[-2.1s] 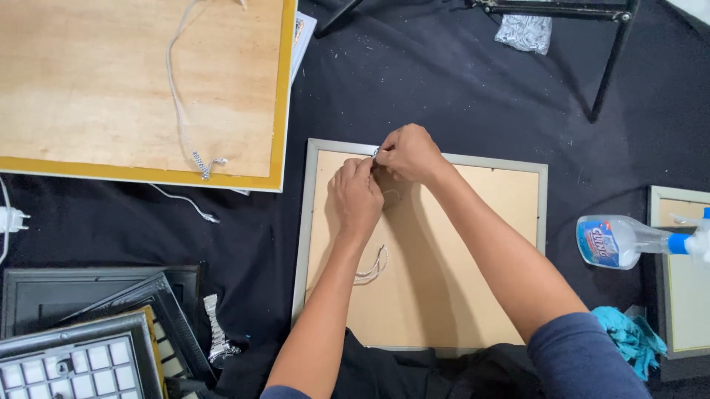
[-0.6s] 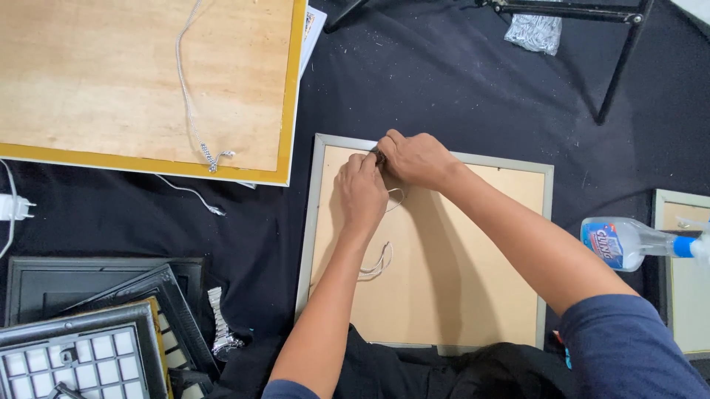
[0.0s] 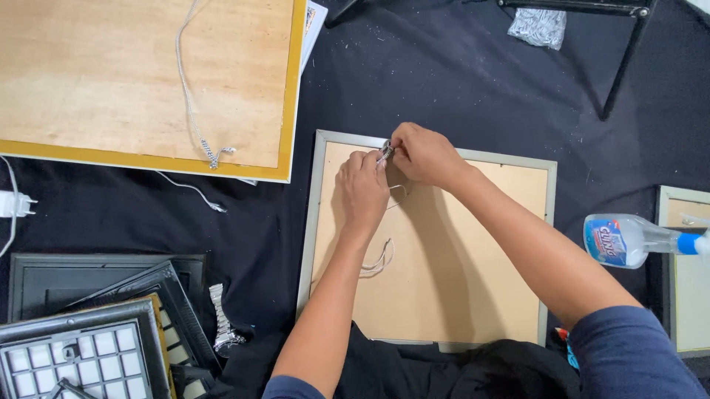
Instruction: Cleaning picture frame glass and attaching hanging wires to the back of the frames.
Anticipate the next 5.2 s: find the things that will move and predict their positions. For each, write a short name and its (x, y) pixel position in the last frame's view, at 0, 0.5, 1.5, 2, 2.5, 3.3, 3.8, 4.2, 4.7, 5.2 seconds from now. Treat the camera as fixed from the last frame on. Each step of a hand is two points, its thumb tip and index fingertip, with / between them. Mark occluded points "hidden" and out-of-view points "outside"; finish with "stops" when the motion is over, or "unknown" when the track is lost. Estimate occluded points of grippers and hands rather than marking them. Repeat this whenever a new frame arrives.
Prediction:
white hanging cord: (395, 199) (394, 199) (393, 193) (395, 193) (399, 190) (388, 224) (397, 212) (393, 221) (399, 215) (408, 223)
left hand: (383, 164)/(383, 159) (382, 168)/(383, 159) (382, 165)/(384, 159) (386, 163)/(384, 162) (386, 165)/(385, 169) (389, 201)/(388, 199) (395, 202)/(395, 212) (390, 238)/(386, 249) (392, 249)/(394, 250) (396, 256)/(404, 260)
right hand: (398, 155)/(400, 147) (394, 152)/(400, 151) (396, 145)/(400, 153) (401, 156)/(398, 162) (401, 153)/(394, 165) (388, 165)/(386, 147) (410, 156)/(409, 155) (394, 155)/(388, 155) (401, 159)/(399, 158) (393, 152)/(401, 152)

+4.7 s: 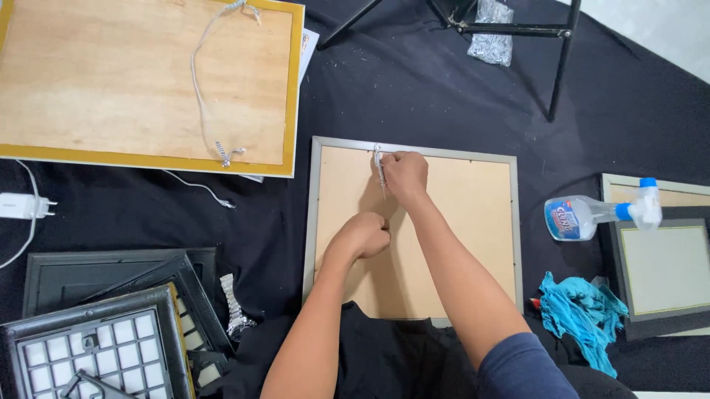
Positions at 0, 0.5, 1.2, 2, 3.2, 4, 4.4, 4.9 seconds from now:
white hanging cord: (386, 211) (396, 216) (390, 222) (390, 227) (395, 212) (394, 216) (396, 221) (394, 223)
left hand: (383, 238)/(385, 242) (387, 243)/(394, 248) (387, 238)/(392, 247) (385, 236)/(387, 244) (395, 226)/(396, 236) (391, 230)/(395, 238) (395, 229)/(396, 237) (395, 236)/(395, 243)
right hand: (384, 162)/(382, 162) (377, 155)/(384, 155) (380, 150)/(383, 147) (376, 155)/(379, 144) (385, 145)/(373, 148) (393, 147)/(394, 152) (370, 159)/(388, 144) (385, 143)/(382, 151)

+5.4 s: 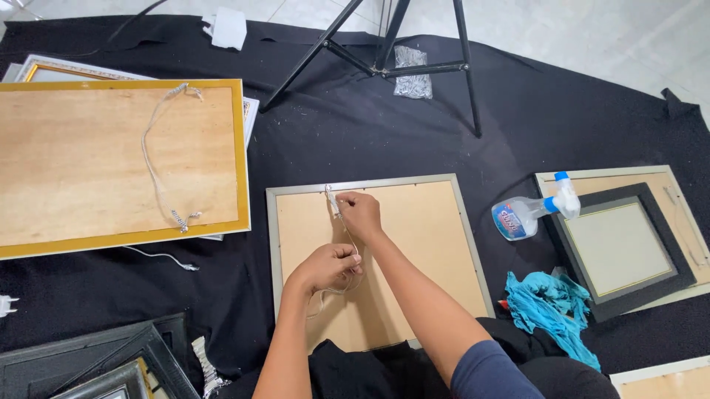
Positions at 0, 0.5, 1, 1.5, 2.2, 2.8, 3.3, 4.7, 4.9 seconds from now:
white hanging cord: (356, 253) (354, 253) (349, 271) (351, 267) (351, 269) (349, 259) (347, 269) (353, 253) (353, 253)
left hand: (357, 262)/(358, 271) (355, 260)/(353, 269) (352, 268)/(354, 273) (350, 270)/(353, 276) (347, 268)/(351, 271) (349, 269)/(351, 275) (345, 286)/(349, 283) (358, 270)/(359, 275) (356, 269)/(357, 277)
right hand: (342, 206)/(335, 199) (324, 193)/(323, 203) (317, 209)/(327, 200) (323, 199)/(324, 199) (315, 202)/(319, 215) (316, 200)/(317, 204) (336, 209)/(338, 211) (328, 194)/(330, 196) (332, 184)/(327, 185)

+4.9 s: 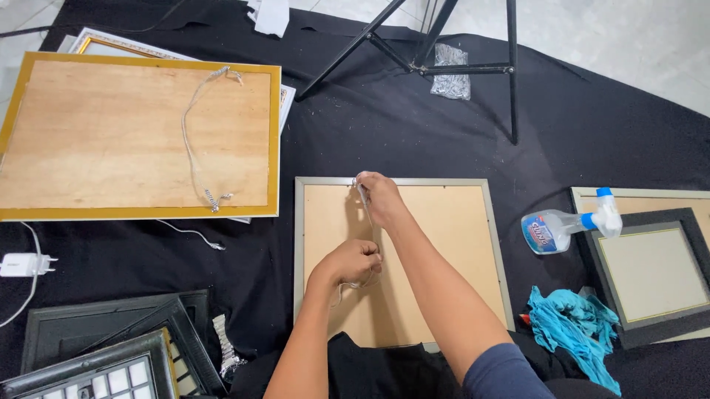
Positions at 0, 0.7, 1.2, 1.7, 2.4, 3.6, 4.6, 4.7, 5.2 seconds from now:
white hanging cord: (377, 246) (382, 244) (381, 257) (379, 257) (377, 255) (372, 239) (369, 256) stops
left hand: (380, 262)/(380, 270) (383, 265)/(383, 270) (383, 263)/(382, 269) (378, 265)/(383, 269) (377, 264)/(382, 271) (364, 222)/(364, 222) (368, 234)/(372, 231) (367, 228)/(370, 232) (368, 225)/(372, 223)
right hand: (362, 175)/(357, 176) (387, 200)/(385, 199) (354, 195)/(355, 194) (362, 199)/(365, 195) (358, 204)/(353, 192) (376, 237)/(373, 235) (366, 213)/(366, 212) (368, 207)/(367, 203) (366, 241)/(359, 234)

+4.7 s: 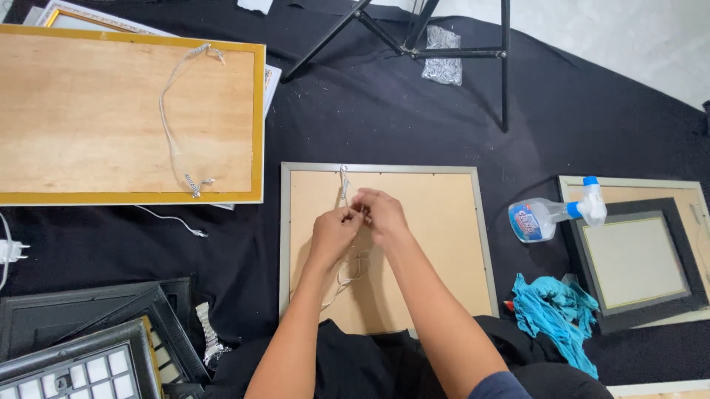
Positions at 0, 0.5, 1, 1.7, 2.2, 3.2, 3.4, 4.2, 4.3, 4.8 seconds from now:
left hand: (357, 220)/(359, 223) (357, 216)/(362, 214) (351, 221)/(354, 221) (352, 212)/(357, 209) (355, 220)/(351, 220) (359, 220)/(362, 219) (358, 221)/(358, 222) (357, 216)/(363, 217) stops
right hand: (358, 198)/(357, 194) (355, 232)/(348, 225) (359, 202)/(358, 199) (370, 220)/(366, 225) (344, 198)/(345, 203) (364, 213)/(362, 207) (357, 200)/(351, 194) (404, 185)/(405, 183) (403, 200)/(403, 199) (360, 228)/(360, 224)

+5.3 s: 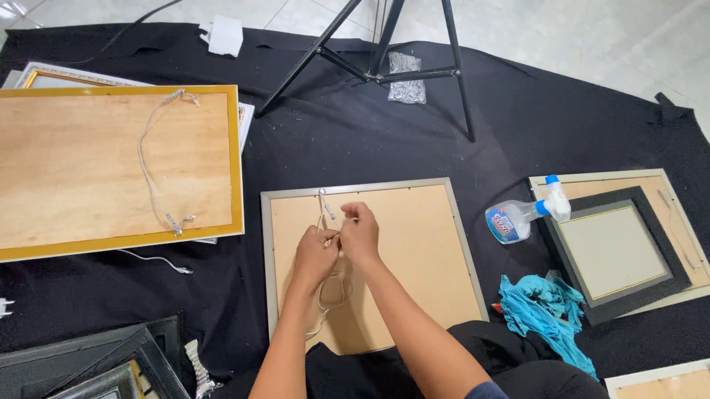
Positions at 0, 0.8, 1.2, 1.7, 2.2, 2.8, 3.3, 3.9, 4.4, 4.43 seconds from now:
right hand: (346, 225)/(341, 212) (369, 188)/(364, 190) (341, 250)/(339, 254) (329, 213)/(337, 216) (339, 214)/(338, 216) (396, 207)/(391, 206) (359, 252)/(357, 249) (341, 200)/(338, 201) (351, 245)/(354, 252) (350, 244)/(354, 250)

